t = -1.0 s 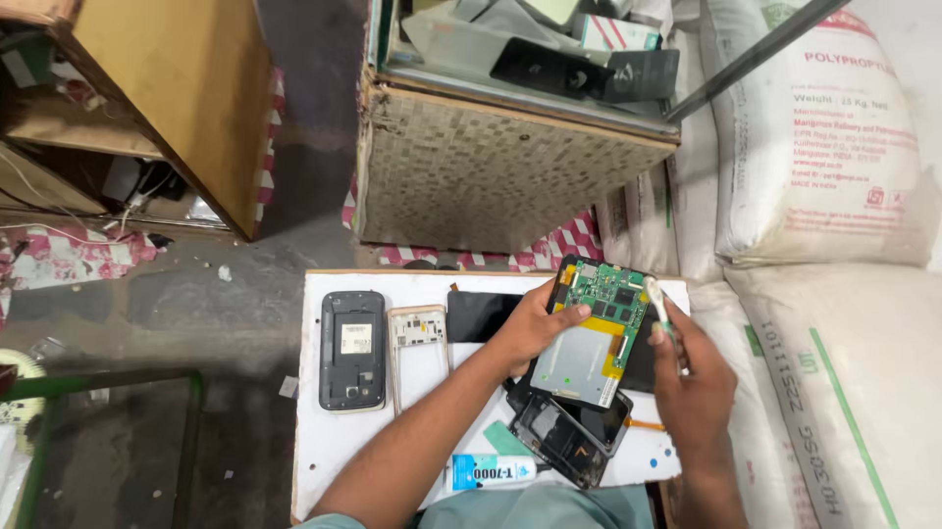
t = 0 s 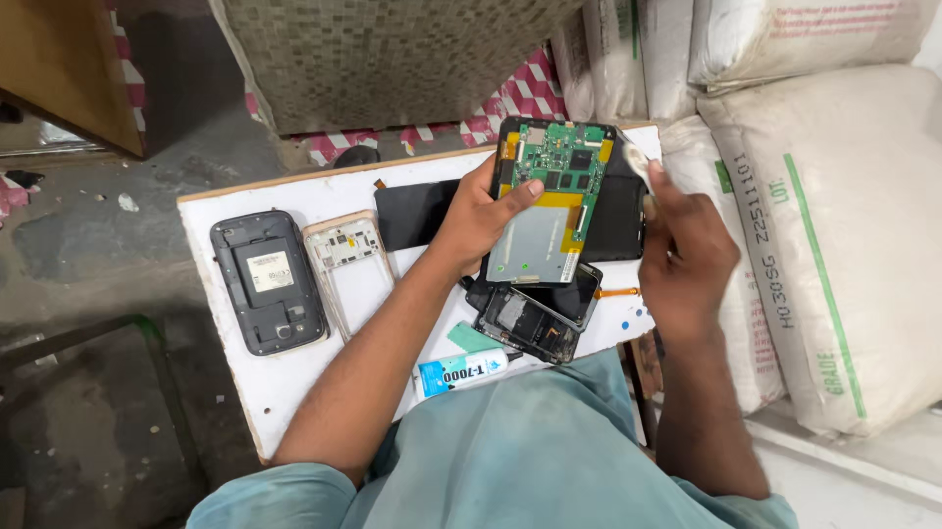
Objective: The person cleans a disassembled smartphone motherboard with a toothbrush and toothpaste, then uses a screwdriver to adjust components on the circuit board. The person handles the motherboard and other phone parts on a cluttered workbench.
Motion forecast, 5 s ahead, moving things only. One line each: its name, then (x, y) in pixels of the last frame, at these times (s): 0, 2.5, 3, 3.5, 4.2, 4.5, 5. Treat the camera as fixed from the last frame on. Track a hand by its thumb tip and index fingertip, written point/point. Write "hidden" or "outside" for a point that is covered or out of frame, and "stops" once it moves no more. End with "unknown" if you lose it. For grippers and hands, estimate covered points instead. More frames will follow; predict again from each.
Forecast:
opened tablet with green motherboard: (548, 203) hidden hidden hidden (534, 198) (533, 196) (529, 190)
green and white toothbrush: (646, 191) (475, 504) (502, 486) (585, 250) (583, 234) (586, 232) (599, 221)
right hand: (644, 219)/(638, 177) outside/(462, 521) (541, 487)/(474, 470) (593, 264)/(567, 231) (587, 258)/(552, 232) (588, 258)/(556, 232) (605, 260)/(574, 230)

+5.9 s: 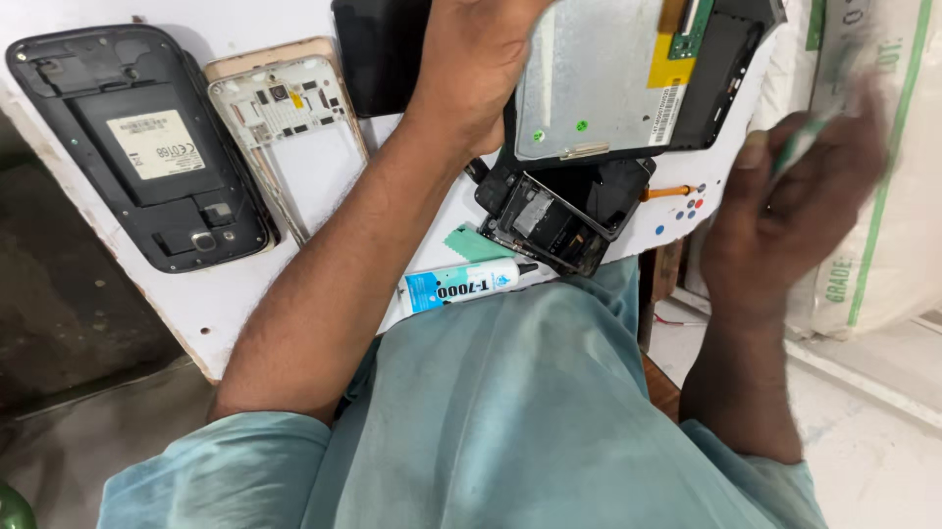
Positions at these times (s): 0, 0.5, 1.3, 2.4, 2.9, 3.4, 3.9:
opened tablet with green motherboard: (609, 56) (610, 67) (612, 70) (620, 73) (619, 72) (625, 74) (625, 79)
green and white toothbrush: (802, 140) (703, 123) (687, 121) (679, 119) stops
left hand: outside (574, 4)/(579, 17) (578, 21)/(580, 38) (579, 23)/(578, 51) (591, 30)/(592, 37) (602, 29)/(593, 50) unknown
right hand: (726, 151)/(796, 99) (642, 127)/(664, 90) (651, 130)/(660, 108) (655, 128)/(654, 98) stops

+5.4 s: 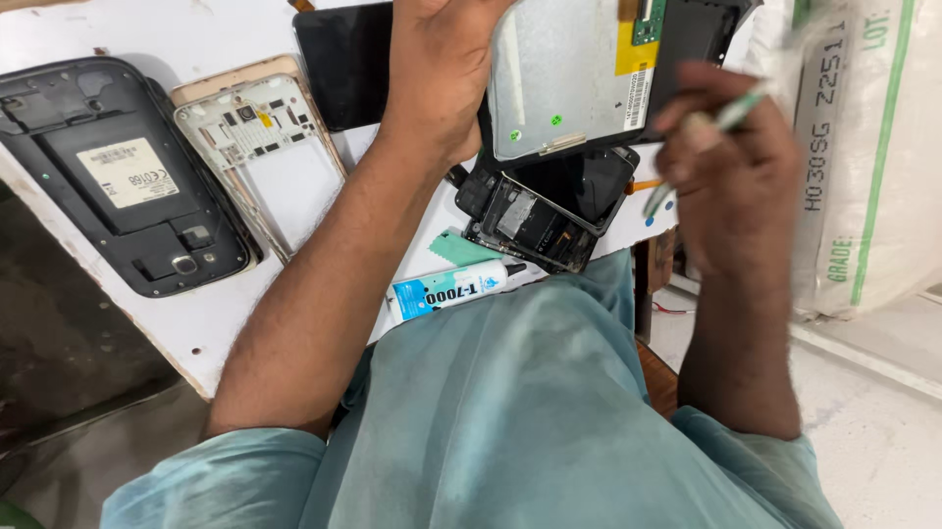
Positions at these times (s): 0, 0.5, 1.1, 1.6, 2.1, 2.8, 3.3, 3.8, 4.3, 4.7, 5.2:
green and white toothbrush: (732, 115) (666, 111) stops
left hand: outside/(535, 1) outside/(548, 15) (550, 3)/(565, 26) (553, 3)/(565, 24) (551, 5)/(566, 30) (542, 3)/(555, 19) stops
right hand: (698, 134)/(694, 90) (627, 116)/(625, 94) (629, 124)/(626, 72) (630, 125)/(631, 65) (633, 130)/(632, 60) (631, 118)/(609, 90) stops

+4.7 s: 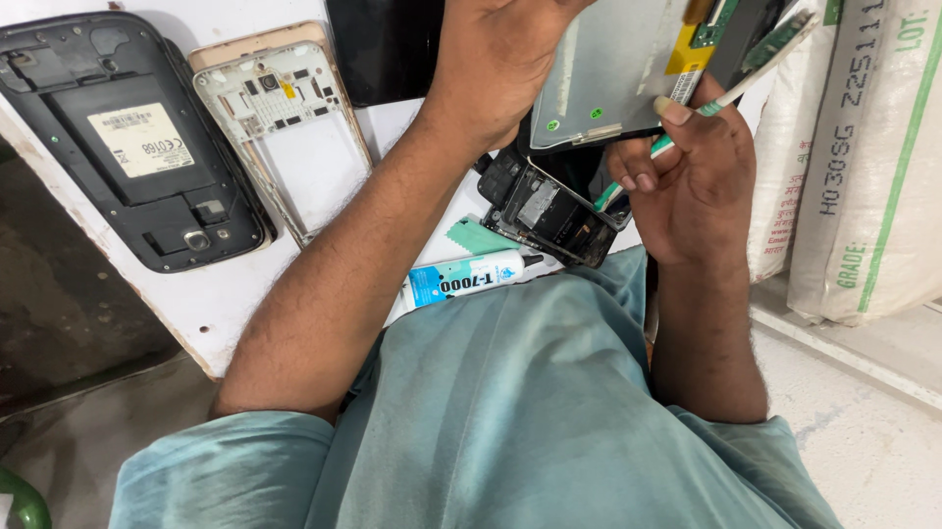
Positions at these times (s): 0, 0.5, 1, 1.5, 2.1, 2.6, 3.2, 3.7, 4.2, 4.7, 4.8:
opened tablet with green motherboard: (627, 50) (628, 50) (630, 48) (630, 48) (627, 51) (629, 50) (606, 36) outside outside outside outside
green and white toothbrush: (705, 110) (705, 111) (704, 106) (714, 109) (706, 109) (701, 113) (835, 134) (901, 186) (908, 203) (904, 191) (907, 187)
left hand: outside/(603, 1) outside/(601, 2) outside/(599, 7) outside outside/(587, 14) outside/(590, 16) outside outside outside outside outside
right hand: (672, 109)/(650, 82) (670, 116)/(648, 79) (675, 106)/(650, 79) (691, 111)/(652, 83) (677, 113)/(653, 79) (662, 125)/(656, 67) (784, 103)/(787, 112) (827, 179)/(812, 174) (818, 182)/(807, 164) (845, 186)/(803, 187) (852, 177)/(803, 181)

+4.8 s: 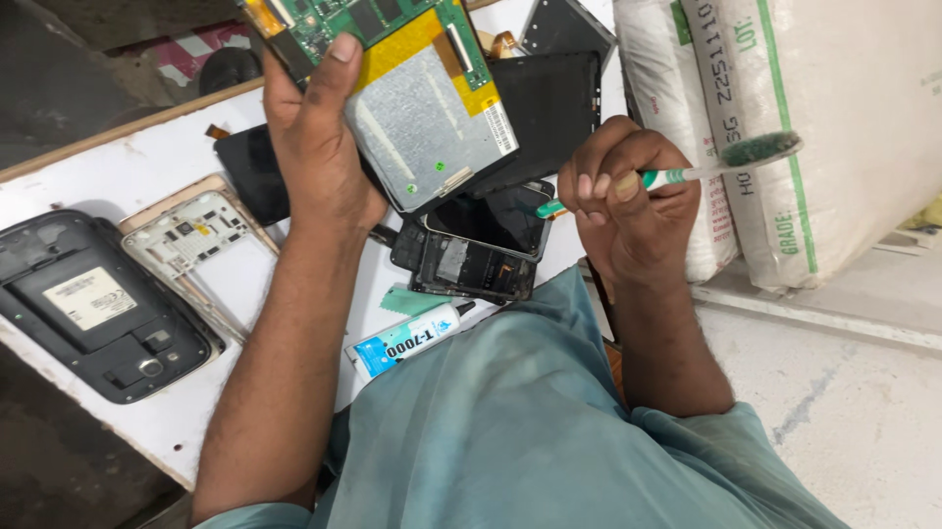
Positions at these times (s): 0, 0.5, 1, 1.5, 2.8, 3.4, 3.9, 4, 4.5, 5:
opened tablet with green motherboard: (400, 76) (397, 72) (396, 64) (403, 60) (408, 66) (422, 63) (426, 70) (422, 69) (425, 80) (424, 76)
green and white toothbrush: (670, 176) (734, 163) (807, 73) (683, 134) (654, 176) (596, 117) (522, 176) (534, 154) (527, 192) (532, 177)
left hand: (341, 52)/(326, 11) (343, 51)/(333, 9) (349, 46)/(339, 8) (359, 44)/(353, 2) (360, 41)/(351, 3) (385, 45)/(389, 23) (396, 49)/(396, 25) (395, 49)/(395, 25) (395, 58)/(396, 30) (396, 53)/(396, 20)
right hand: (627, 180)/(608, 189) (651, 151)/(664, 140) (753, 49)/(760, 78) (612, 112)/(614, 119) (616, 175)/(600, 197) (573, 141)/(601, 71) (549, 185)/(500, 144) (555, 185)/(505, 143) (559, 194)/(507, 154) (557, 198)/(506, 154)

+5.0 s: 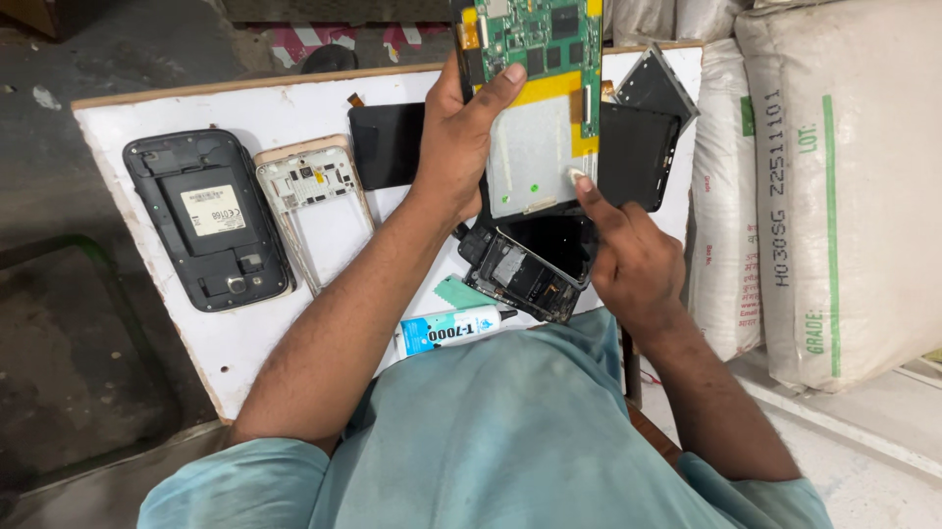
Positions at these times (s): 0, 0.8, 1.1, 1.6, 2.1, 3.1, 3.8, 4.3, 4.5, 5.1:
opened tablet with green motherboard: (533, 97) (537, 95) (535, 94) (533, 96) (531, 114) (535, 129) (537, 120) (544, 121) (544, 118) (546, 132)
green and white toothbrush: (599, 209) (612, 198) (592, 218) (610, 199) (704, 181) (602, 238) stops
orange precision screwdriver: (623, 247) (623, 247) (623, 247) (623, 247) (623, 247) (623, 247) (783, 235) (786, 224) (726, 171) (705, 145)
left hand: (518, 71)/(522, 46) (522, 69)/(523, 40) (524, 66)/(525, 41) (522, 62)/(524, 33) (502, 70)/(495, 40) (496, 69)/(496, 45) (499, 71)/(496, 54) (516, 78)/(519, 63) (514, 78)/(519, 69) (510, 86)/(517, 92)
right hand: (616, 233)/(583, 181) (620, 221)/(587, 179) (618, 224)/(587, 179) (615, 226)/(583, 185) (684, 194)/(698, 168) (609, 267)/(627, 236) (778, 243)/(780, 233) (758, 232)/(765, 210) (698, 183)/(801, 151) (697, 149)/(764, 107)

